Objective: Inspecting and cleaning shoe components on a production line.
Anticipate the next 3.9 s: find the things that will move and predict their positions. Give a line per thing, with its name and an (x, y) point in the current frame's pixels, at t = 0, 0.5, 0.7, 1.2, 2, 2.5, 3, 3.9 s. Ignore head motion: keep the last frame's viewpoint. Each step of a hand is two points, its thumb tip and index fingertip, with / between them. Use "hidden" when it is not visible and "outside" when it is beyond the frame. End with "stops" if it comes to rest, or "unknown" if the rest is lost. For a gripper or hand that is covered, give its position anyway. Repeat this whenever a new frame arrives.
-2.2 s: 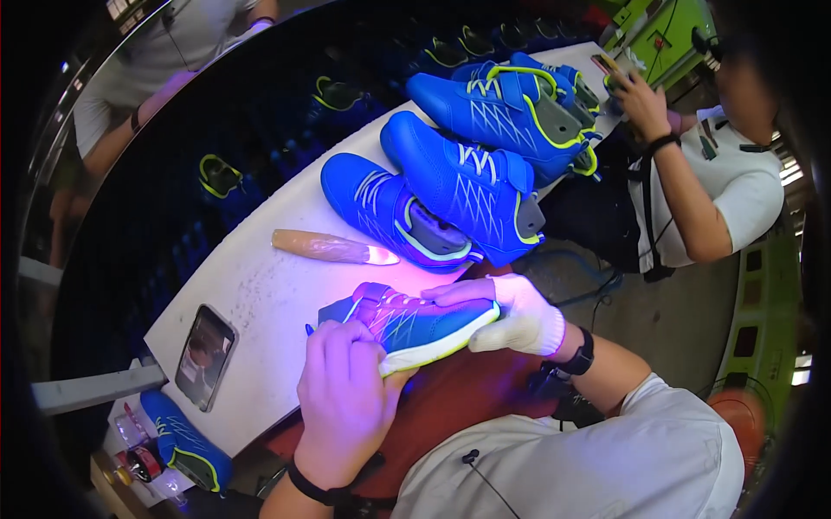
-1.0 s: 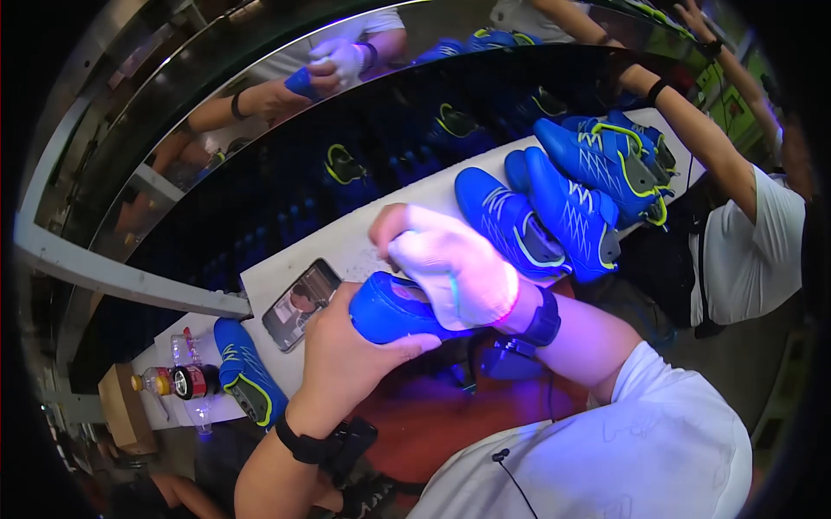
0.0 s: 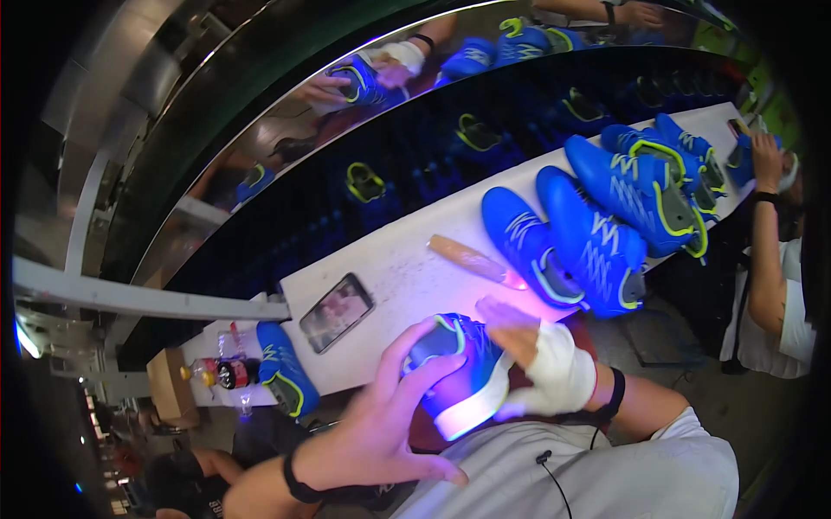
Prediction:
blue sneaker with white sole: (457, 374) (418, 377) (417, 381) (423, 368) (427, 370) (382, 377) hidden hidden
blue sneaker upper: (366, 186) (366, 186) (366, 186) (366, 186) (366, 186) (366, 186) (366, 186) (317, 249)
left hand: (469, 466)/(460, 364) (414, 412)/(386, 379) (413, 413)/(385, 385) (419, 402)/(397, 368) (430, 408)/(413, 375) (347, 436)/(297, 379) (339, 385)/(310, 357) (301, 241)/(320, 240)
right hand: (492, 414)/(481, 332) (463, 399)/(444, 334) (464, 404)/(441, 341) (467, 383)/(453, 322) (480, 377)/(477, 335) (501, 346)/(467, 346) unknown

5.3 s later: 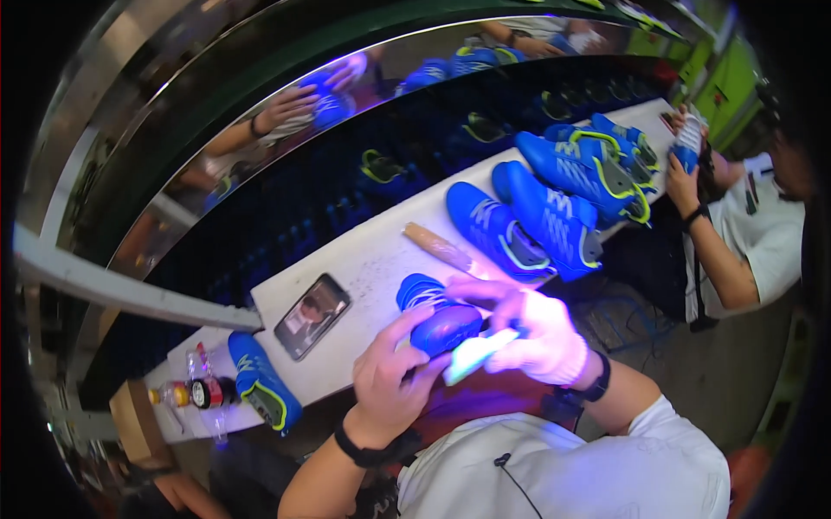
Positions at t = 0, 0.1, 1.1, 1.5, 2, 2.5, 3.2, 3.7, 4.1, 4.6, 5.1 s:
blue sneaker upper: (435, 318) (451, 318) (456, 323) (420, 336) (398, 355) (483, 314) (513, 301) (448, 318) (421, 291) (451, 276) (487, 326)
white and lime shoe sole: (478, 354) (473, 353) (450, 387) (408, 396) (402, 395) (501, 361) (524, 330) (462, 303) (457, 269) (484, 306) (513, 345)
left hand: (444, 356)/(424, 349) (444, 369)/(430, 362) (429, 400)/(406, 375) (418, 415)/(388, 377) (400, 410)/(355, 354) (460, 377)/(452, 338) (509, 350)/(479, 326) (423, 346)/(407, 268) (435, 336)/(399, 273) (483, 304)/(424, 256) (463, 359)/(477, 290)
right hand: (482, 374)/(494, 335) (478, 369)/(495, 340) (441, 400)/(460, 364) (434, 392)/(445, 364) (415, 366)/(418, 352) (496, 381)/(492, 325) (527, 360)/(548, 305) (515, 296)/(501, 273) (448, 247)/(441, 248) (459, 234)/(444, 236) (508, 388)/(500, 289)

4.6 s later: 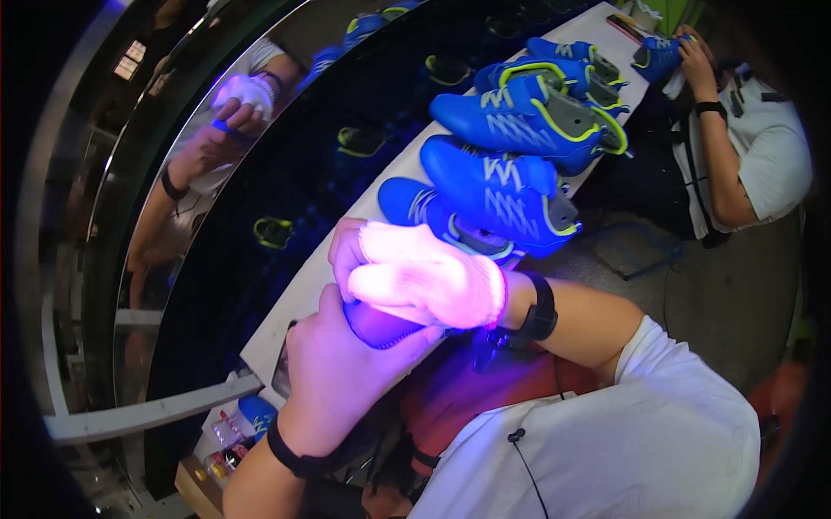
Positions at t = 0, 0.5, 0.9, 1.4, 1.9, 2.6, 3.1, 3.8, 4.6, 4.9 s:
blue sneaker upper: (379, 322) (433, 366) (299, 287) hidden hidden hidden hidden hidden hidden hidden
white and lime shoe sole: (420, 349) (464, 388) (363, 447) hidden hidden hidden hidden hidden hidden hidden
blue sneaker upper: (273, 234) (273, 234) (273, 234) (273, 234) (304, 256) (362, 296) (388, 343) (407, 376) (384, 390) (376, 395)
white and lime shoe sole: hidden outside outside outside outside (452, 289) (493, 286) (453, 403) (401, 443) (396, 439)
left hand: (433, 331)/(356, 294) (431, 390)/(414, 327) (376, 474)/(294, 469) (293, 333)/(243, 311) (255, 234)/(262, 236) (374, 300)/(344, 280) (415, 364)/(374, 328) (438, 433)/(402, 431) (432, 448)/(386, 420) (403, 456)/(365, 435)
right hand: (357, 289)/(351, 286) (475, 426)/(430, 333) (395, 263)/(314, 170) outside (268, 4)/(281, 3) (480, 329)/(459, 291) (522, 315)/(520, 279) (448, 432)/(460, 400) (422, 418)/(418, 397) (415, 412)/(422, 373)

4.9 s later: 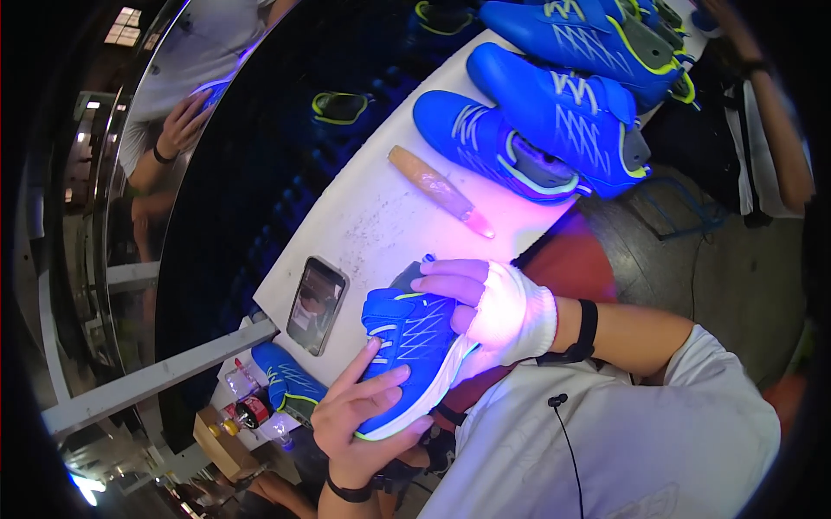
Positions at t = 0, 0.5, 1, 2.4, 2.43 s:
blue sneaker upper: (409, 348) (387, 352) (474, 329) (345, 347) (343, 344)
white and lime shoe sole: (426, 396) (445, 369) (538, 354) (415, 227) (418, 216)
left hand: (434, 419)/(394, 396) (432, 385)/(368, 341) (491, 353)/(469, 322) (433, 336)/(372, 264) (429, 334)/(369, 265)
right hand: (451, 368)/(463, 323) (436, 359)/(446, 345) (518, 408)/(491, 362) (373, 308)/(356, 264) (379, 275)/(365, 248)

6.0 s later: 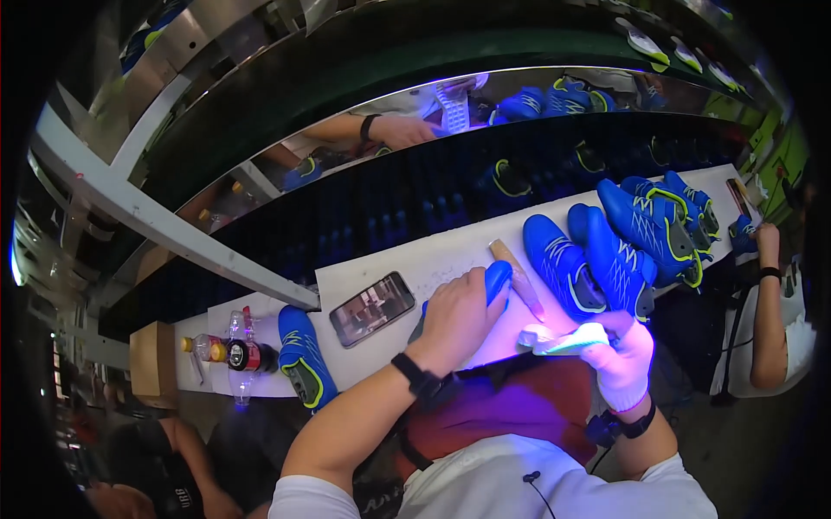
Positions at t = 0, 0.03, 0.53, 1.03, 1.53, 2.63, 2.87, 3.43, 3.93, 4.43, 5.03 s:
blue sneaker upper: (491, 288) (496, 290) (521, 334) (525, 354) (510, 375) (457, 364) (517, 350) (561, 341) (552, 328) (505, 338) (525, 289)
white and lime shoe sole: (565, 339) (567, 339) (534, 378) (517, 404) (486, 414) (460, 402) (487, 404) (568, 384) (550, 357) (543, 329) (542, 292)
left hand: (502, 295)/(484, 281) (505, 301)/(488, 282) (493, 380)/(484, 375) (497, 425)/(456, 408) (439, 413)/(444, 398) (436, 422)/(404, 357) (450, 414)/(458, 367) (536, 400)/(520, 384) (488, 385)/(487, 336) (520, 373)/(508, 301) (510, 324)/(482, 284)
right hand: (580, 350)/(589, 329) (588, 354)/(592, 332) (525, 401)/(542, 373) (504, 420)/(531, 399) (477, 416)/(501, 399) (457, 395)/(470, 390) (489, 417)/(515, 375) (547, 416)/(563, 370) (587, 366)/(587, 346) (512, 368)/(511, 294) (505, 265)/(497, 260)

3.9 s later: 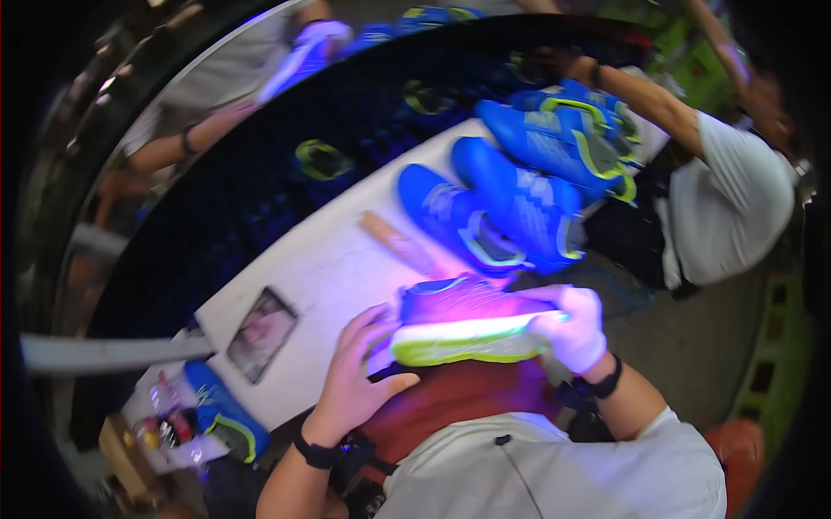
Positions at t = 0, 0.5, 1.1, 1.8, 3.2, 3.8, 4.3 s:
blue sneaker upper: (465, 305) (373, 400) (397, 293) (469, 348) hidden hidden hidden
white and lime shoe sole: (474, 340) (432, 365) (430, 280) (481, 384) hidden hidden hidden
blue sneaker upper: (322, 161) (322, 161) (322, 161) (322, 161) (290, 189) (360, 294) (377, 262)
white and lime shoe sole: hidden hidden hidden hidden outside outside (490, 317)
left hand: (417, 378)/(394, 325) (443, 371)/(394, 293) (411, 312)/(362, 273) (433, 410)/(427, 326) (291, 173)/(258, 188) (322, 296)/(336, 288) (398, 264)/(368, 256)
right hand: (525, 325)/(519, 299) (424, 384)/(389, 291) (370, 253)/(362, 245) (483, 421)/(462, 311) outside outside (502, 324)/(508, 294)

